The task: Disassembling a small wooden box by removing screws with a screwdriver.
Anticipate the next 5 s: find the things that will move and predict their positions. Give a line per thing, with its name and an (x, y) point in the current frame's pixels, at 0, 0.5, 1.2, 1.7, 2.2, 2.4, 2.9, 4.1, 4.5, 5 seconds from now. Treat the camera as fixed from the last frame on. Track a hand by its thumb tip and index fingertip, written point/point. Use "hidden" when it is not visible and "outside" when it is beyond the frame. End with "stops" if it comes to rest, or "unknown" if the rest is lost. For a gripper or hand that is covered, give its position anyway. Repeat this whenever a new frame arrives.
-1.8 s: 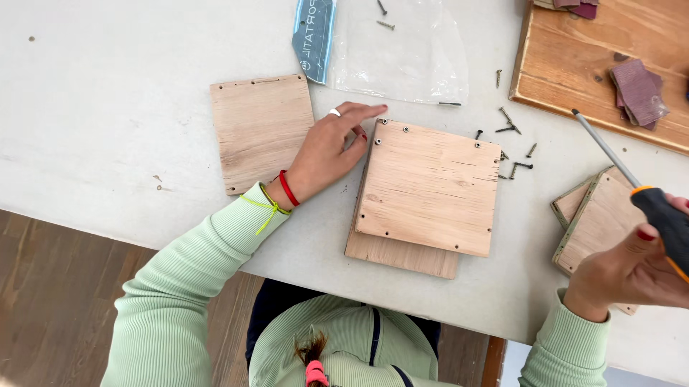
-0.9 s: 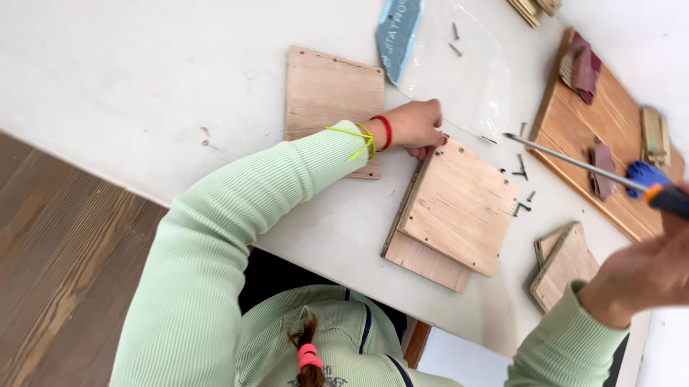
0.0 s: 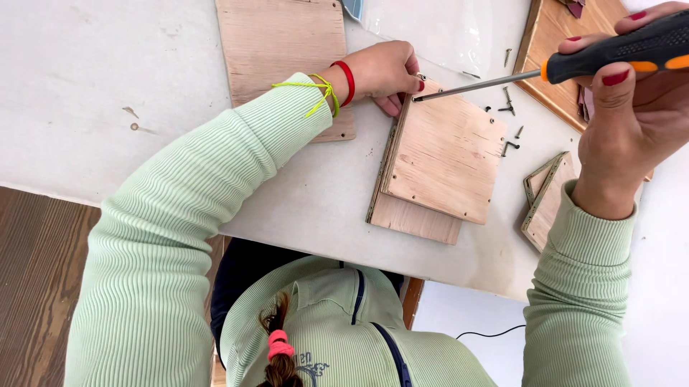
black and orange screwdriver: (565, 68) (557, 71) hidden hidden (552, 69) (552, 79) (660, 102) (687, 193) stops
small metal screw: hidden hidden hidden hidden hidden hidden hidden (521, 87) (531, 76) (540, 130)
left hand: (423, 86)/(416, 85) (422, 88)/(417, 84) (423, 88)/(418, 86) (422, 85)/(416, 82) (421, 90)/(416, 86) (420, 90)/(416, 87) (437, 91)/(430, 87) (514, 78)/(511, 81) (521, 61)/(518, 68) (524, 116)/(532, 126)
right hand: (618, 59)/(630, 35) (575, 40)/(620, 38) unknown

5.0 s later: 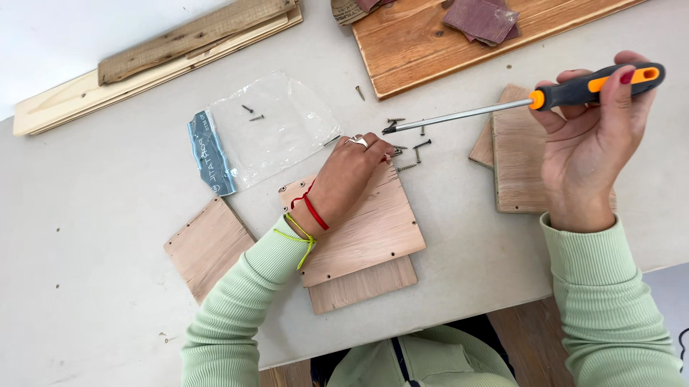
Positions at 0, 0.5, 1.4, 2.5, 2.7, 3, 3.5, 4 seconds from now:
black and orange screwdriver: (549, 98) (540, 99) (537, 98) (399, 87) (389, 85) (370, 90) (354, 99) (345, 109)
small metal screw: (390, 157) (386, 159) (379, 163) (371, 166) stops
left hand: (371, 158)/(387, 156) (373, 154)/(387, 153) (379, 217)/(380, 197) (402, 260)/(416, 220) stops
right hand: (630, 71)/(620, 64) (620, 72)/(613, 65) (614, 69)/(640, 44) (417, 62)/outside (402, 67)/outside (379, 73)/(390, 2) (370, 99)/(341, 35) (350, 107)/(341, 46)

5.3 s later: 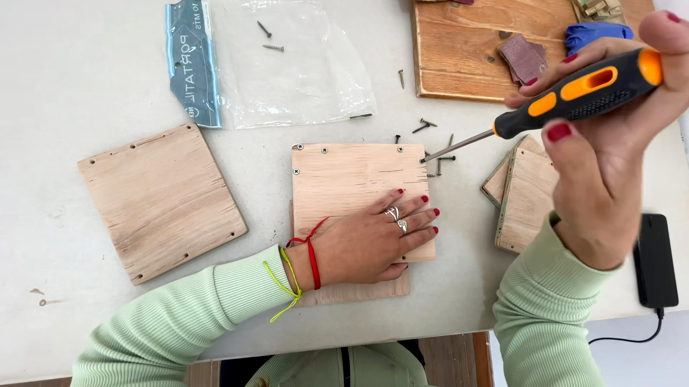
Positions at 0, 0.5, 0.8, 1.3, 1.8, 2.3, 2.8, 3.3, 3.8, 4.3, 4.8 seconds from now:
black and orange screwdriver: (544, 106) (557, 118) (549, 119) (551, 128) (547, 123) (541, 122) (550, 115) (513, 100) (519, 93) (509, 80) (515, 94)
right hand: (573, 112)/(653, 27) (545, 100)/(631, 66) (549, 113)/(624, 70) (503, 93)/(626, 77) (537, 131)/(609, 69) (513, 116)/(632, 51) (575, 106)/(591, 88) (522, 91)/(594, 50) (525, 84)/(620, 26) (527, 62)/(564, 31) (481, 88)/(604, 22)

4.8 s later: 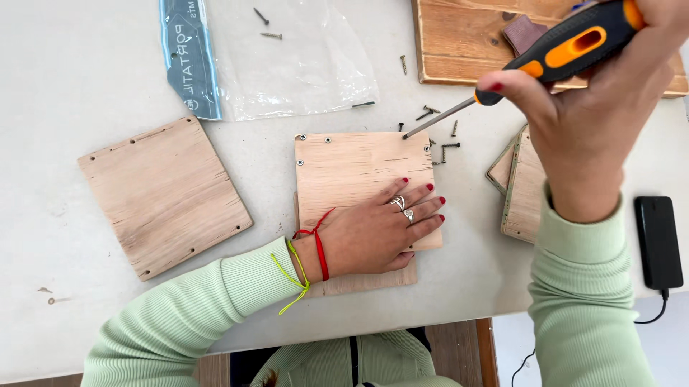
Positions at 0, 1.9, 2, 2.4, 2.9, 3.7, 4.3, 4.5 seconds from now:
black and orange screwdriver: (527, 72) hidden hidden (499, 187) (485, 180) (475, 190) stops
small dark screw: (451, 145) (451, 145) (451, 145) (451, 145) (451, 145) (445, 152) (433, 208) (431, 208)
left hand: (411, 256)/(440, 218) (402, 261)/(420, 260) (403, 258)/(420, 258) (402, 240)/(436, 234) (397, 241)/(426, 233) (396, 242)/(412, 246) (396, 245)/(403, 249) (396, 245)/(401, 249)

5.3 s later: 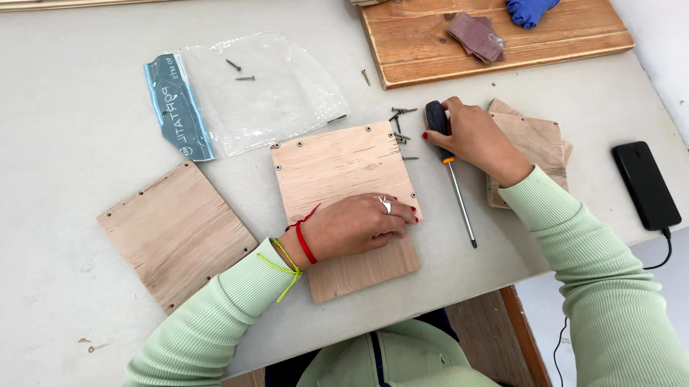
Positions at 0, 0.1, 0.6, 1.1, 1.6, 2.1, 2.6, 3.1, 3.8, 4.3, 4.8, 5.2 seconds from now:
black and orange screwdriver: (449, 163) (446, 162) (446, 162) (446, 162) (446, 162) (446, 162) (446, 162) (446, 162) (511, 105) (512, 128) (503, 126) (502, 130)
left hand: (391, 235)/(399, 235) (391, 234)/(398, 231) (388, 233)/(398, 225) (389, 234)/(394, 222) (391, 233)/(394, 210) (390, 232)/(399, 205) (391, 232)/(409, 203) (392, 232)/(411, 199) stops
right hand: (429, 133)/(448, 107) (432, 134)/(448, 108) (413, 196)/(423, 201) (415, 195)/(424, 199) (413, 200)/(423, 199) (424, 197)/(425, 196) (422, 194)/(417, 191) (437, 163)/(429, 151) (542, 63)/(561, 42) (563, 93)/(596, 53) (548, 97)/(584, 56) (545, 101)/(585, 52)

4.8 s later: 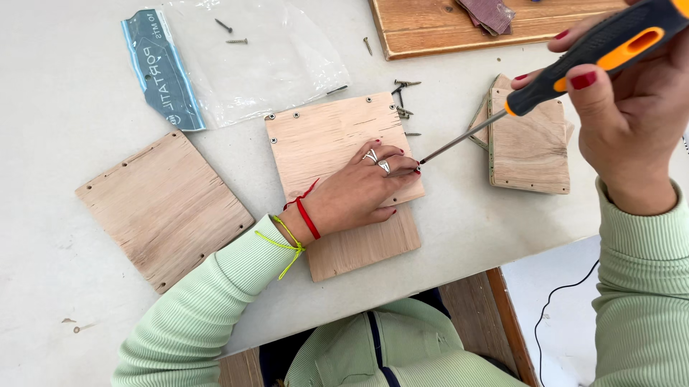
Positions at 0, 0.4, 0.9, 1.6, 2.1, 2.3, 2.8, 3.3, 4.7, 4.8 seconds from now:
black and orange screwdriver: (551, 86) (553, 90) (539, 89) (520, 97) (528, 112) (523, 108) (528, 104) (518, 115) (536, 119) (531, 116)
left hand: (394, 210)/(416, 175) (394, 210)/(416, 175) (395, 210)/(416, 175) (391, 208)/(403, 176) (390, 208)/(400, 183) (390, 206)/(395, 188) (390, 206)/(389, 198) stops
right hand: (577, 65)/(623, 18) (574, 69)/(626, 13) (562, 70)/(616, 12) (516, 90)/(577, 21) (549, 109)/(574, 41) (535, 74)/(564, 44) (557, 110)/(568, 49) (597, 87)/(550, 49) (568, 92)/(601, 56) (591, 69)/(592, 46)

